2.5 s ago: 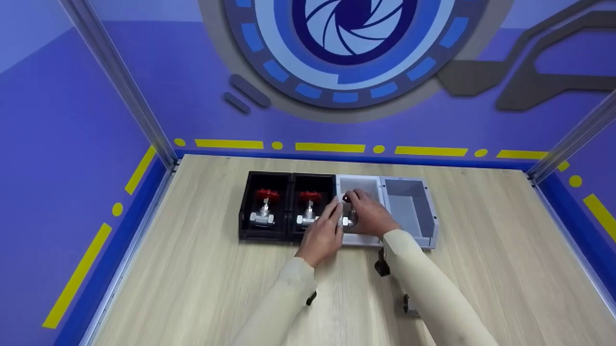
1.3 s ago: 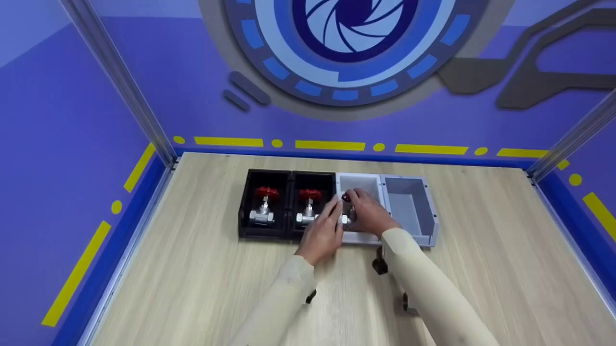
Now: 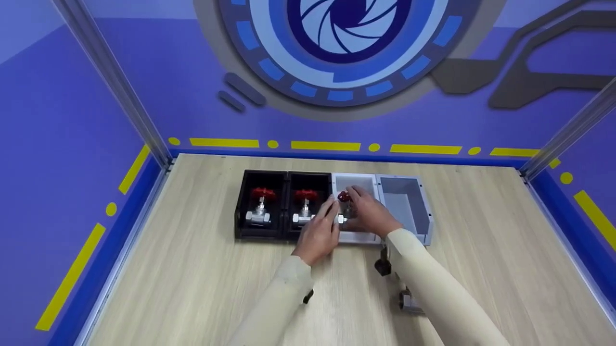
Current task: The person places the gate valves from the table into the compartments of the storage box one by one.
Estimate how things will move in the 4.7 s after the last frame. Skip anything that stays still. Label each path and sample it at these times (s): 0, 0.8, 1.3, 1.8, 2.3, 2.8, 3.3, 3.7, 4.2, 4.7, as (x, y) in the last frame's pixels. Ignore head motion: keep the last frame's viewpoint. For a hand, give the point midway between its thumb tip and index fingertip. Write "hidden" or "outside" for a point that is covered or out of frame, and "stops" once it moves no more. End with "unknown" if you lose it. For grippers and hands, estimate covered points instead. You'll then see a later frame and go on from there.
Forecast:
left hand: (342, 214) (342, 215) (342, 215) (342, 215) (341, 215) (341, 214) (342, 214) (346, 211) (364, 215) (378, 217)
right hand: (347, 210) (355, 206) (362, 207) (368, 213) (380, 220) (387, 226) (395, 232) (402, 238) (402, 248) (404, 263)

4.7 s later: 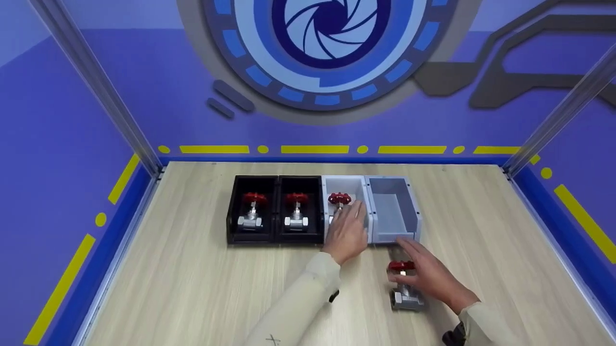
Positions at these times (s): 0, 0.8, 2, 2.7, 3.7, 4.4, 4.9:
steel gate valve with red handwheel: (404, 287) (404, 288) (402, 287) (402, 285) (402, 283) (405, 262) (404, 252)
left hand: (368, 217) (379, 219) (377, 219) (378, 220) (380, 220) (380, 217) (378, 215)
right hand: (395, 261) (400, 283) (396, 286) (398, 286) (399, 281) (402, 264) (401, 254)

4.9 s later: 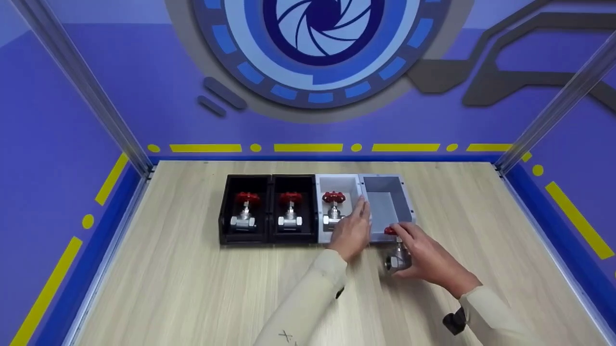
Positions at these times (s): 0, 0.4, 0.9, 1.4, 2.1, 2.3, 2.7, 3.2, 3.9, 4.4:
steel gate valve with red handwheel: (398, 251) (397, 244) (397, 234) (398, 228) (395, 218) (394, 216) (391, 212) (392, 209) (388, 207) (386, 207)
right hand: (395, 253) (393, 246) (394, 237) (395, 230) (392, 221) (391, 220) (390, 214) (391, 210) (386, 208) (383, 210)

